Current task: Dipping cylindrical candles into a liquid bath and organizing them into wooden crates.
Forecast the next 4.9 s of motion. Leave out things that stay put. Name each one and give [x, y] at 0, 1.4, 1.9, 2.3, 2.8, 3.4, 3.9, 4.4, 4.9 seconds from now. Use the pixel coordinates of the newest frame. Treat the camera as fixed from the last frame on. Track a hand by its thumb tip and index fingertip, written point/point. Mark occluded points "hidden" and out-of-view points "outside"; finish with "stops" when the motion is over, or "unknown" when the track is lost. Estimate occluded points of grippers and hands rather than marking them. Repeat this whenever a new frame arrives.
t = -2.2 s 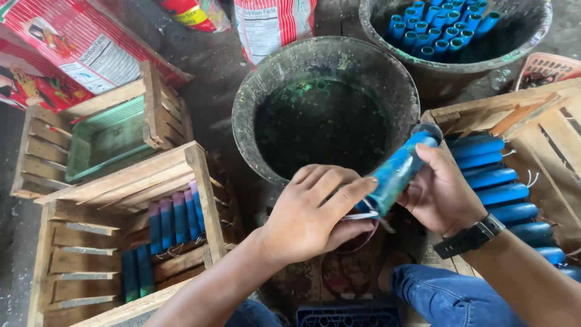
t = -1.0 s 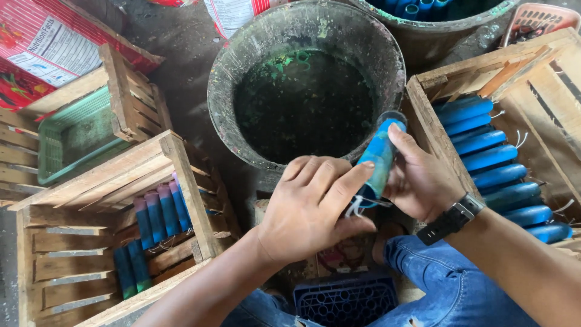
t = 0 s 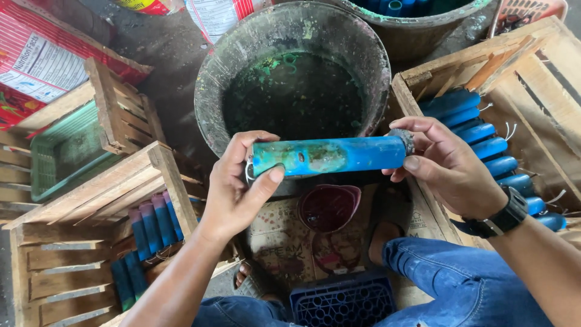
blue cylindrical candle mold with green stains: [329, 154] [326, 152] [351, 167] [339, 197] [326, 203] [334, 196] stops
left hand: [281, 169]/[275, 143] [279, 158]/[275, 143] [330, 197]/[321, 178] [335, 211]/[335, 187] [323, 214]/[322, 196] [330, 205]/[324, 186] stops
right hand: [407, 161]/[393, 128] [399, 164]/[381, 131] [425, 141]/[409, 112] [445, 131]/[430, 106] [414, 157]/[408, 133] [414, 166]/[409, 147] stops

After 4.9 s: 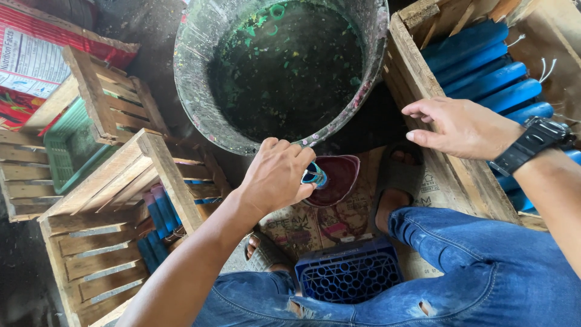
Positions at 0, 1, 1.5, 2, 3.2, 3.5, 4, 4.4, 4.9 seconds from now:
blue cylindrical candle mold with green stains: [315, 175] [313, 166] [285, 95] [287, 100] [321, 170] [320, 174] [319, 176] [308, 171] [311, 169]
left hand: [315, 187]/[303, 165] [308, 168]/[298, 155] [282, 91]/[267, 76] [290, 104]/[280, 94] [318, 179]/[314, 155] [318, 185]/[315, 163] [317, 183]/[315, 159] [300, 176]/[299, 156] [304, 175]/[301, 156]

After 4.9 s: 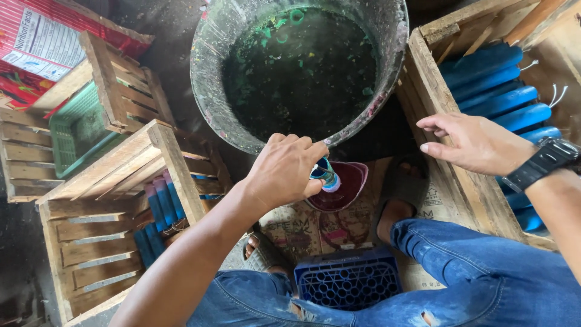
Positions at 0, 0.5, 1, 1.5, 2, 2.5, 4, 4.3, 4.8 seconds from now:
blue cylindrical candle mold with green stains: [326, 174] [327, 174] [308, 91] [305, 104] [300, 92] [295, 106] [329, 181] [328, 170] [325, 169]
left hand: [319, 180]/[317, 160] [322, 182]/[319, 160] [302, 89]/[289, 66] [311, 108]/[299, 99] [293, 93]/[284, 74] [287, 113]/[276, 88] [321, 183]/[328, 161] [315, 175]/[319, 154] [314, 175]/[320, 150]

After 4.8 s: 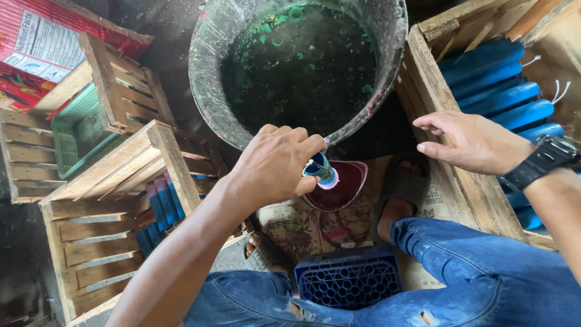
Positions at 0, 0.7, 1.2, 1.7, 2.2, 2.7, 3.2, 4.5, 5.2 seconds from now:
blue cylindrical candle mold with green stains: [322, 171] [321, 166] [303, 92] [302, 100] [288, 80] [328, 175] [325, 175] [322, 173] [302, 99]
left hand: [311, 177]/[317, 151] [313, 169]/[315, 146] [298, 88]/[292, 69] [300, 100]/[294, 87] [276, 75]/[264, 54] [321, 177]/[322, 151] [323, 185]/[318, 165] [311, 177]/[311, 158] [290, 95]/[281, 75]

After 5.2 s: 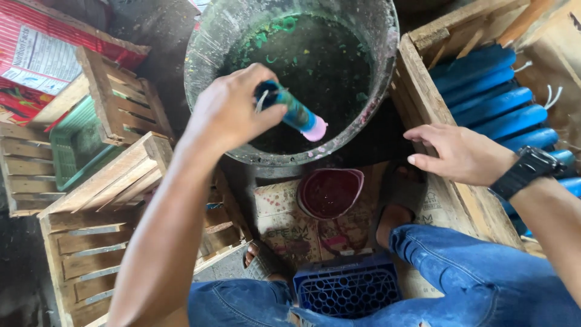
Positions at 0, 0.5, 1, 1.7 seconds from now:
blue cylindrical candle mold with green stains: [294, 111] [294, 110] [280, 100] [296, 111]
left hand: [282, 108]/[272, 88] [297, 114]/[287, 109] [263, 92]/[250, 86] [290, 146]/[283, 117]
right hand: [411, 158]/[406, 135] [404, 159]/[399, 136] [365, 164]/[364, 141] [322, 101]/[300, 113]

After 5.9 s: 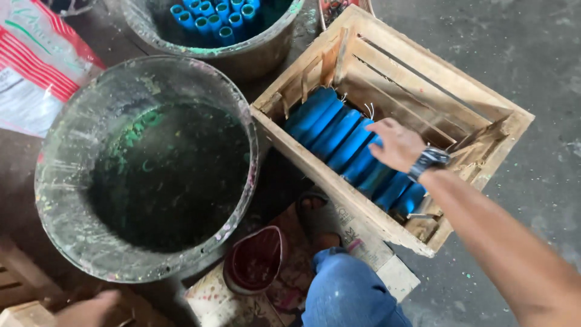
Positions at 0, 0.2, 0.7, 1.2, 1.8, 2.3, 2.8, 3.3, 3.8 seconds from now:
plain blue cylindrical candle mold: [315, 116] [315, 116] [347, 109] [292, 205] hidden hidden hidden outside [241, 309]
left hand: [149, 319]/[154, 293] [188, 301]/[198, 272] [221, 299]/[206, 265] outside/[197, 281] outside/[136, 323] outside outside/[152, 320] [227, 313]/[215, 288] [257, 291]/[249, 273]
right hand: [370, 144]/[365, 129] [358, 145]/[346, 125] [336, 132]/[325, 123] [331, 119]/[330, 73] [239, 218]/[233, 209] [231, 219]/[219, 229] [229, 215]/[229, 229] [285, 221]/[299, 182] [297, 219]/[306, 190]

